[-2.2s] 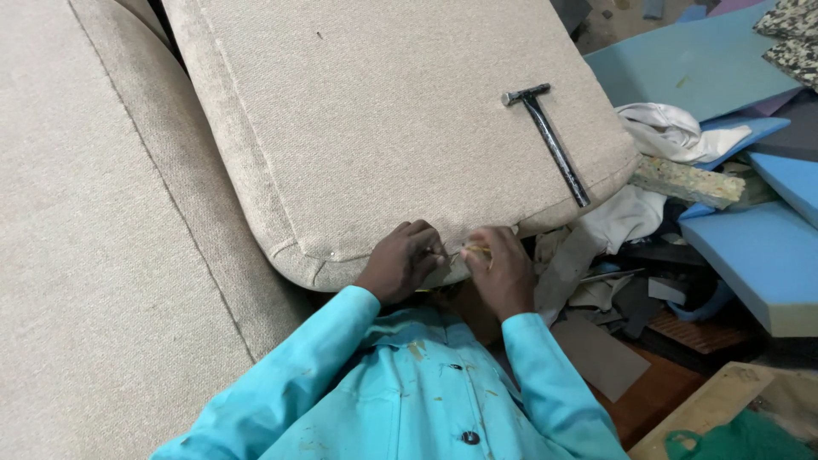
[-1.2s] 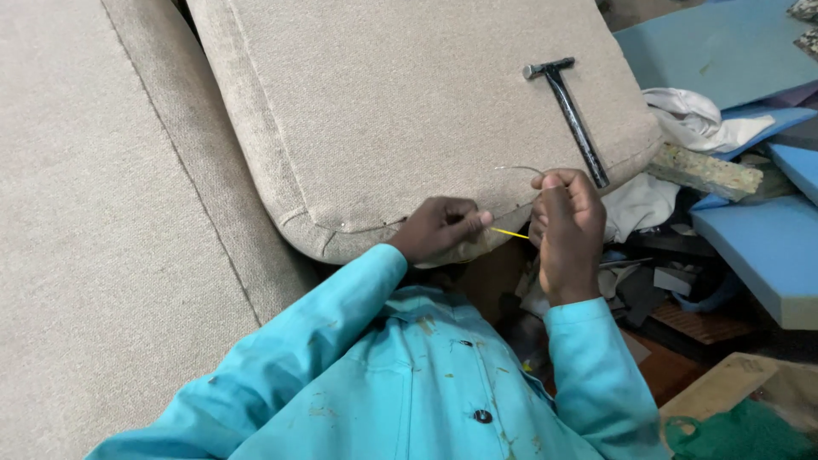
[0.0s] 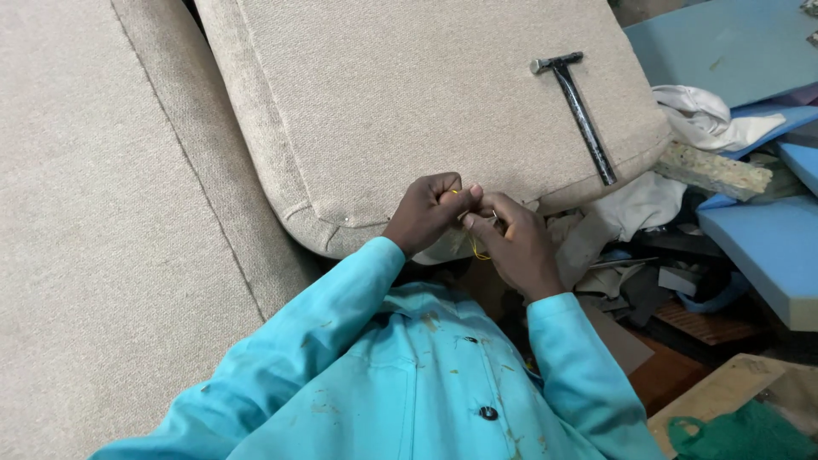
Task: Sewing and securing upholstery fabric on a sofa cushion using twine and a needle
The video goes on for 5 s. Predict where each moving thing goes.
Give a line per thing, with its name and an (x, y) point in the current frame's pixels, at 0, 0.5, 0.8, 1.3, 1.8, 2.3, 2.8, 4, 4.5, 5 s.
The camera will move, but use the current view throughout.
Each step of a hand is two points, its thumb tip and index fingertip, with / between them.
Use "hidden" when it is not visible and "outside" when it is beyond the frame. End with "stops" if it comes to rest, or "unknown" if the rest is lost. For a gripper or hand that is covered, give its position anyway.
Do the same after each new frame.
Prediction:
curved metal needle: (493, 216) (494, 215) (491, 214) (489, 217) (490, 220) (488, 221) (493, 217) (597, 211) (589, 242) (515, 222)
yellow twine: (474, 240) (474, 239) (474, 245) (474, 246) (474, 249) (472, 249) (473, 247) (547, 228) (532, 249) (478, 261)
left hand: (478, 191)/(452, 210) (479, 189)/(447, 211) (481, 191)/(449, 211) (481, 195)/(452, 214) (482, 198)/(456, 218) (484, 199)/(455, 218) (485, 201)/(458, 220) (476, 209)/(446, 225) (465, 232)/(437, 244) (441, 218)/(437, 220)
right hand: (466, 215)/(468, 205) (468, 212)/(471, 204) (464, 218)/(468, 211) (467, 220)/(469, 212) (467, 221)/(469, 216) (469, 223)/(469, 226) (471, 216)/(474, 207) (611, 233)/(608, 247) (584, 256)/(581, 257) (531, 230)/(526, 219)

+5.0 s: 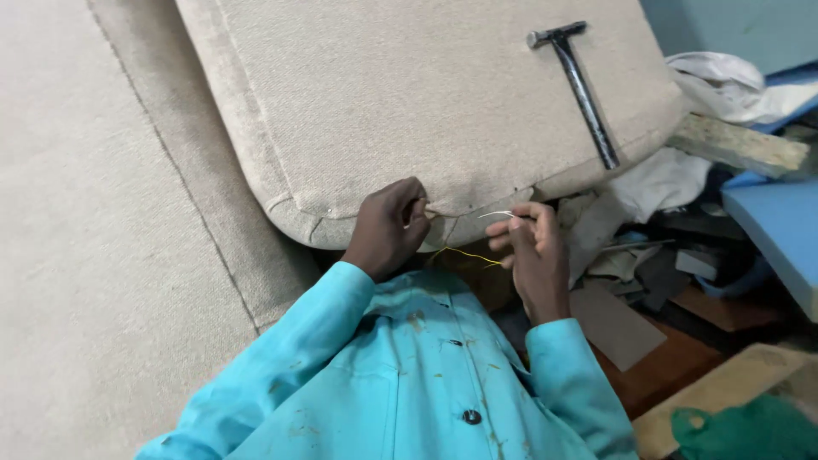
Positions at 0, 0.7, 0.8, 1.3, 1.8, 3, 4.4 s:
curved metal needle: (504, 212) (484, 207) (483, 206) (493, 217) (489, 218) (480, 213) (456, 215)
yellow twine: (463, 253) (452, 253) (446, 245) (450, 258) (451, 256) (446, 254) (447, 240)
left hand: (423, 209)/(418, 211) (430, 222)/(428, 205) (430, 222)/(427, 206) (429, 225)/(428, 211) (429, 223)/(429, 212) (432, 226)/(431, 214) (434, 224)/(428, 226)
right hand: (519, 220)/(516, 209) (502, 216)/(496, 209) (501, 215)/(495, 208) (501, 226)/(500, 217) (498, 222)/(496, 213) (481, 216)/(478, 211) (457, 220)/(478, 203)

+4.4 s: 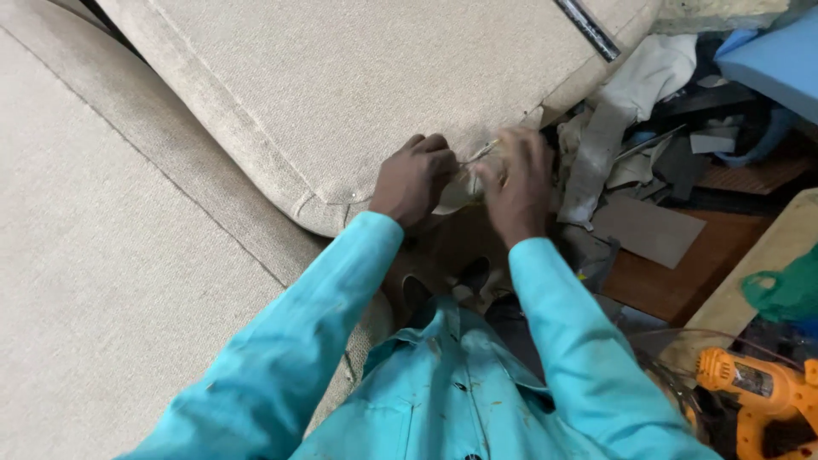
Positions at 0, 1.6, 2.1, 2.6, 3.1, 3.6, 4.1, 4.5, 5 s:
curved metal needle: (476, 157) hidden hidden hidden (497, 150) (500, 154) (499, 159) stops
yellow twine: (474, 185) (588, 259) (644, 229) (608, 225) (454, 203) (459, 207) (457, 202) (454, 201) (484, 211)
left hand: (457, 174)/(452, 177) (511, 252)/(466, 250) (503, 215)/(472, 222) (457, 203)/(436, 223) (447, 222)/(423, 242) (447, 226)/(423, 244) (458, 226)/(434, 245) (455, 229)/(430, 244) (472, 229)/(464, 215)
right hand: (477, 163)/(492, 138) outside unknown

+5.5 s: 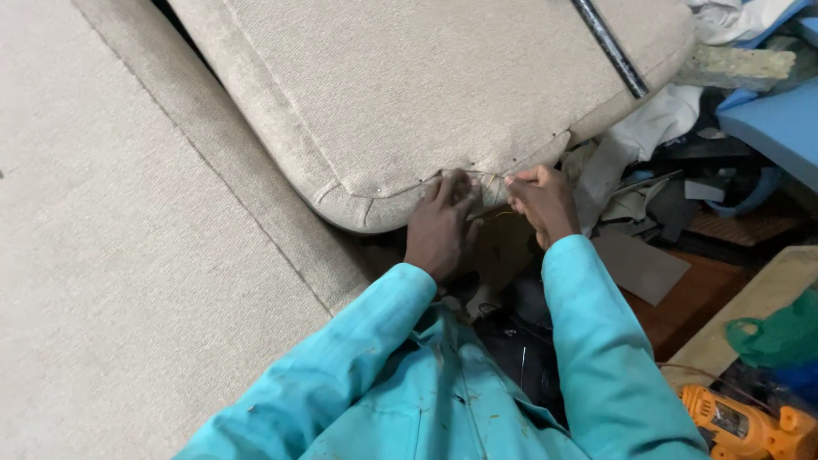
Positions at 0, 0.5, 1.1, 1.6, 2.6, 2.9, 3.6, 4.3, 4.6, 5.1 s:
curved metal needle: (510, 178) (508, 179) (467, 145) (551, 112) (517, 171) (511, 174) (502, 178) (504, 182) (497, 179) (497, 182)
yellow twine: (500, 212) (511, 215) (521, 207) (533, 197) (483, 213) (481, 212) (473, 211) (468, 201) (462, 204) (474, 181)
left hand: (479, 223)/(479, 191) (462, 197)/(477, 175) (472, 148)/(461, 159) (508, 178)/(509, 209) (426, 158)/(400, 165) (423, 143)/(396, 153) (429, 143)/(401, 153) (427, 143)/(399, 153) (424, 145)/(399, 153) (466, 228)/(457, 209)
right hand: (509, 183)/(518, 180) (529, 175)/(537, 180) (461, 186)/(469, 170) (598, 150)/(582, 159) (522, 175)/(520, 172) (524, 184)/(523, 176) (506, 182)/(507, 182) (507, 189)/(513, 192) (500, 186)/(510, 187) (495, 201)/(507, 195)

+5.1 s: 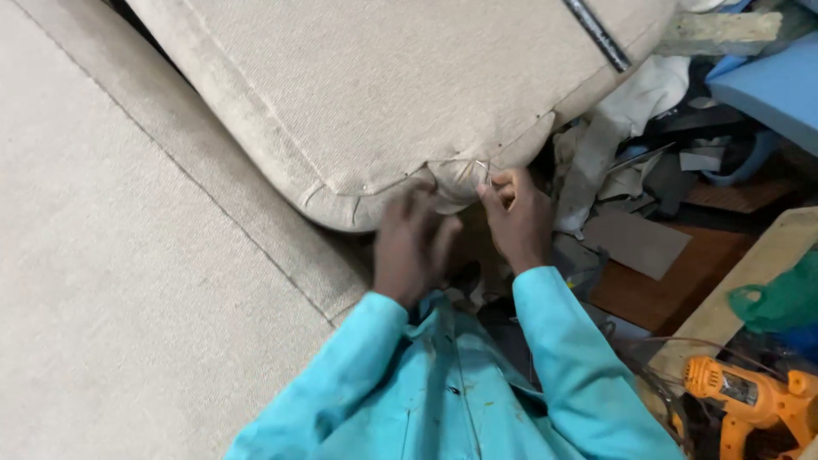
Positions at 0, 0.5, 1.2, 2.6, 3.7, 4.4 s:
curved metal needle: (486, 171) (469, 161) (425, 193) (552, 277) (486, 258) (505, 229)
yellow twine: (463, 171) (463, 175) (464, 164) (472, 272) (456, 284) (482, 260)
left hand: (457, 220)/(447, 201) (437, 162)/(428, 166) (422, 196)/(409, 192) (436, 233)/(401, 246) (435, 220)/(417, 236) (428, 203)/(414, 219)
right hand: (485, 190)/(498, 184) (480, 171)/(484, 169) (426, 194)/(426, 191) (572, 284)/(566, 282) (491, 259)/(491, 251) (517, 227)/(512, 218)

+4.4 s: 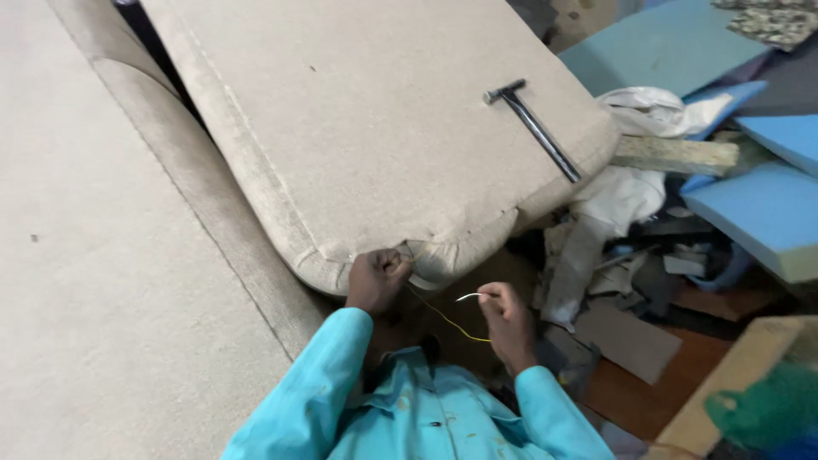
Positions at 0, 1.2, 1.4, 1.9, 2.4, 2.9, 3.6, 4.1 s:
curved metal needle: (474, 295) (458, 242) (455, 242) (450, 242) (458, 241) (463, 241) (460, 237) (453, 232)
yellow twine: (450, 321) (422, 255) (421, 256) (419, 253) (423, 239) (426, 240) stops
left hand: (405, 265)/(391, 277) (399, 261)/(387, 273) (401, 260)/(381, 270) (400, 260)/(379, 268) (404, 248)/(391, 264) (414, 232)/(406, 242) (416, 244)/(405, 242) (416, 243)/(405, 242)
right hand: (484, 294)/(481, 287) (466, 244)/(461, 246) (467, 245)/(462, 243) (464, 243)/(461, 241) (466, 242)/(471, 243) (467, 242)/(474, 243) (464, 240)/(473, 241) (461, 235)/(467, 237)

